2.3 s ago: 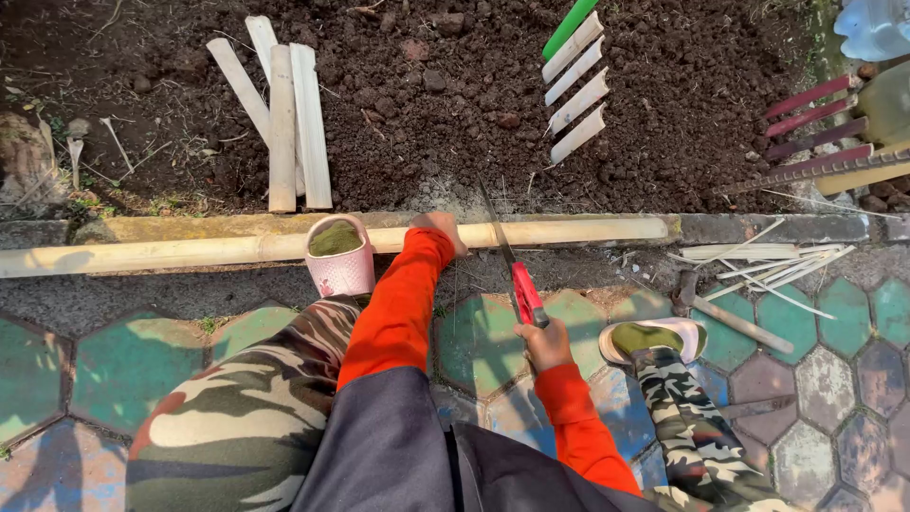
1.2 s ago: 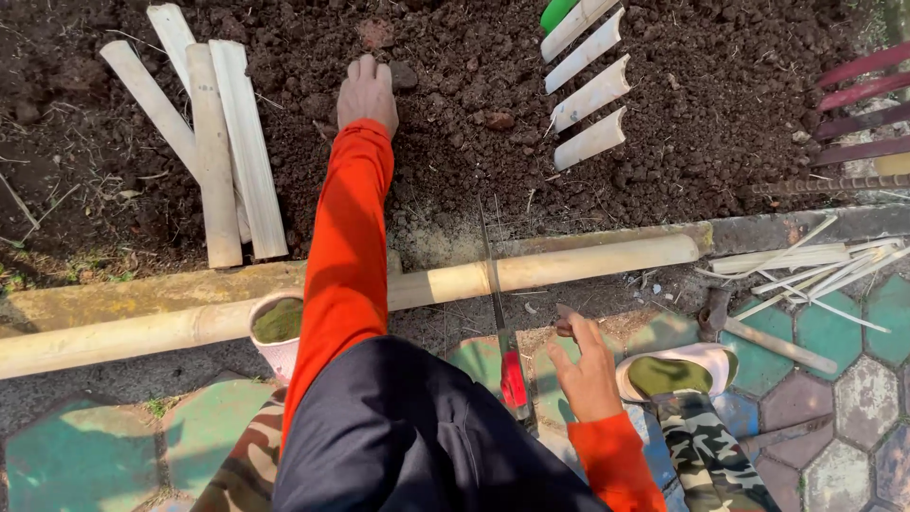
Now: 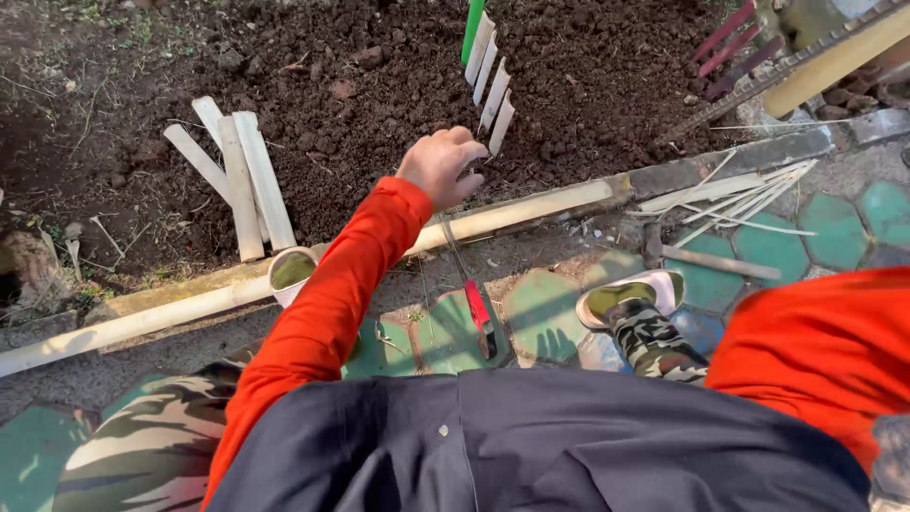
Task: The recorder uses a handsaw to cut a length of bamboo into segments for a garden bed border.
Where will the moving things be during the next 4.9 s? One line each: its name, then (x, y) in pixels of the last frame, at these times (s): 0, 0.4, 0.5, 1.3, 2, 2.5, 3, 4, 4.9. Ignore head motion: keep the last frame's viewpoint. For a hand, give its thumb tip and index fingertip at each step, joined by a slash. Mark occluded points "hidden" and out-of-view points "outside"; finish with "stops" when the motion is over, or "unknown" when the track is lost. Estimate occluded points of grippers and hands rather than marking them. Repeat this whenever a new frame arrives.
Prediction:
small reddish stone: (435, 122) (435, 122) (435, 122) (435, 122) (495, 95) hidden hidden hidden hidden
left hand: (478, 176)/(481, 150) (428, 187)/(426, 169) (416, 186)/(419, 173) (379, 171)/(374, 172) (357, 169)/(348, 150) (361, 199)/(353, 187) (336, 202)/(332, 199) (415, 138)/(404, 127) (344, 221)/(345, 212)

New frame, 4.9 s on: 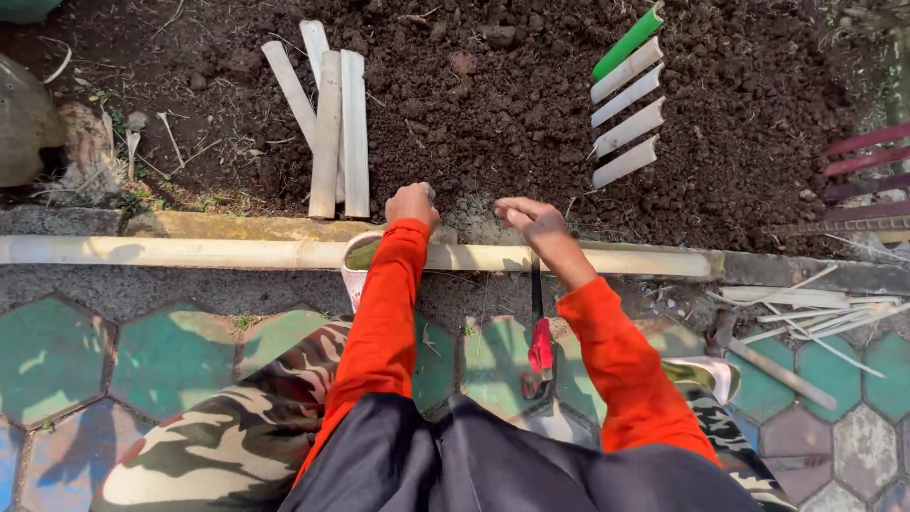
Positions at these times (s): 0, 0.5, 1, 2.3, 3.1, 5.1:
left hand: (426, 207)/(429, 197) (418, 145)/(403, 138) (413, 130)/(401, 109) (459, 176)/(461, 165) (453, 182)/(444, 188) (476, 201)/(472, 196)
right hand: (508, 210)/(498, 202) (593, 239)/(581, 243) (571, 231)/(561, 232) outside (639, 262)/(628, 264) (781, 203)/(787, 193)

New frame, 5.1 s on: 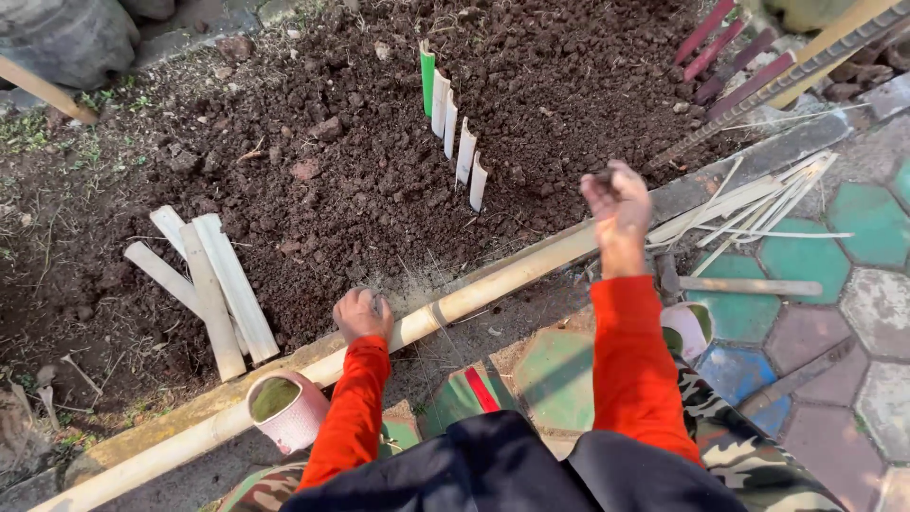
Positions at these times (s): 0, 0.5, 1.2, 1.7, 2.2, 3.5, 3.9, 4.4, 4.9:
reddish-brown brick chunk: (304, 171) (304, 171) (304, 171) (304, 171) (304, 171) (438, 200) outside hidden hidden
left hand: (382, 301)/(377, 299) (286, 300)/(288, 299) (323, 333)/(320, 318) (321, 286)/(317, 289) (313, 195)/(304, 197) (434, 204)/(413, 192) (581, 240)/(568, 196) (293, 248)/(277, 222) (334, 262)/(334, 243)

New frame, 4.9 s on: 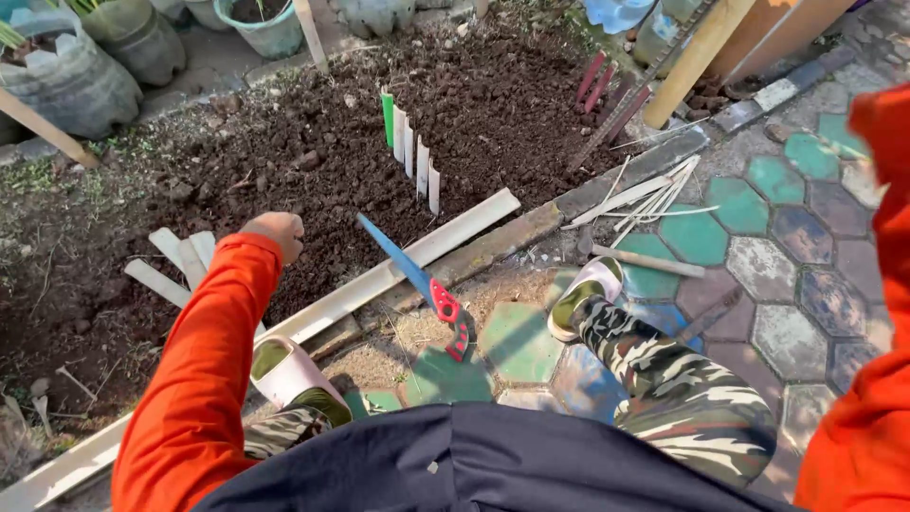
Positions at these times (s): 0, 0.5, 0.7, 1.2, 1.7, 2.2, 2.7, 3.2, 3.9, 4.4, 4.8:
red-handled handsaw: (431, 289) (431, 289) (431, 289) (431, 289) (431, 289) (431, 289) (431, 289) (435, 297) (435, 302) (437, 315) (439, 315)
long split bamboo pole: (299, 327) (299, 327) (299, 327) (299, 327) (301, 316) (315, 303) (307, 296) (301, 315) (307, 324) (311, 332) (316, 331)
left hand: (300, 251)/(299, 237) (324, 245)/(318, 241) (341, 250)/(336, 252) (346, 298)/(356, 289) (364, 298)/(346, 280) (371, 284)/(355, 275) (377, 285)/(349, 272) (378, 291)/(352, 277) (382, 297)/(358, 287) (368, 299)/(364, 298) (368, 304)/(367, 299)
right hand: (568, 89)/(518, 80) (549, 343)/(525, 327) (534, 316)/(521, 310) (509, 292)/(504, 291) (487, 264)/(483, 266) (463, 194)/(459, 179) (451, 228)/(452, 217) (451, 327)/(463, 299) (449, 342)/(455, 326) (454, 355)/(464, 344) (451, 348)/(462, 345)

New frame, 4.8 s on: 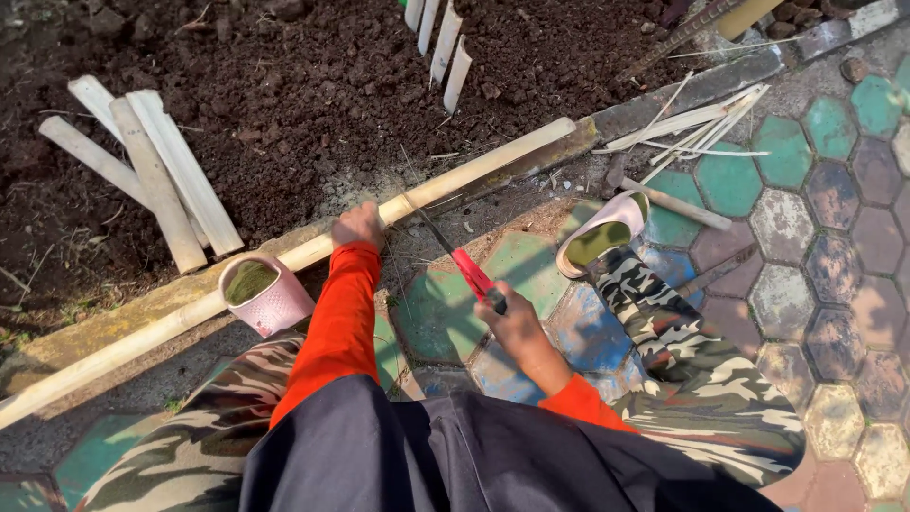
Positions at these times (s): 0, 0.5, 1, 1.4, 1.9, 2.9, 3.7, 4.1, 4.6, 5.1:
red-handled handsaw: (458, 256) (445, 240) (436, 235) (446, 251) (431, 235) (421, 213) (456, 265) (440, 244) (443, 251) (448, 267)
right hand: (473, 303)/(485, 299) (466, 301)/(475, 296) (457, 295)/(471, 271) (461, 298)/(469, 285) (450, 287)/(455, 274) (443, 270)/(452, 270) (468, 314)/(473, 296) (458, 292)/(465, 288) (457, 296)/(464, 283) (461, 318)/(468, 312)

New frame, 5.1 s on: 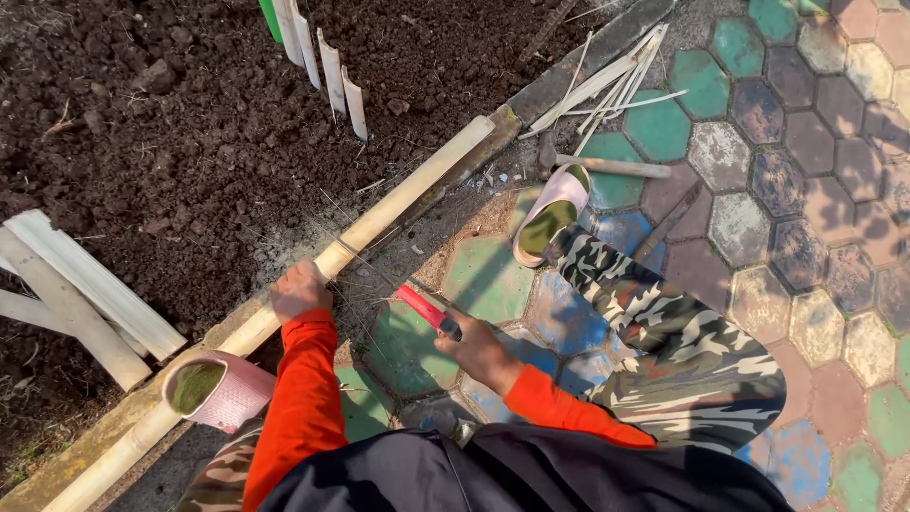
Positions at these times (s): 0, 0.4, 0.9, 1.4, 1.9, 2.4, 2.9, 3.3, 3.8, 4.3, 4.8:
red-handled handsaw: (402, 292) (379, 276) (395, 288) (402, 296) (408, 300) (367, 263) (406, 295) (361, 261) (361, 261) (369, 269) (415, 303)
left hand: (303, 276)/(308, 277) (300, 272)/(305, 277) (302, 277)/(307, 280) (299, 283)/(303, 285) (305, 282)/(303, 291) (338, 291)/(311, 274) (333, 289)/(318, 285) stops
right hand: (429, 338)/(434, 330) (414, 327)/(416, 315) (422, 333)/(426, 324) (431, 345)/(437, 335) (439, 352)/(442, 343) (403, 315)/(411, 302) (440, 351)/(442, 329) (403, 315)/(408, 307) (396, 312)/(402, 304) (405, 317)/(411, 309) (454, 360)/(457, 347)

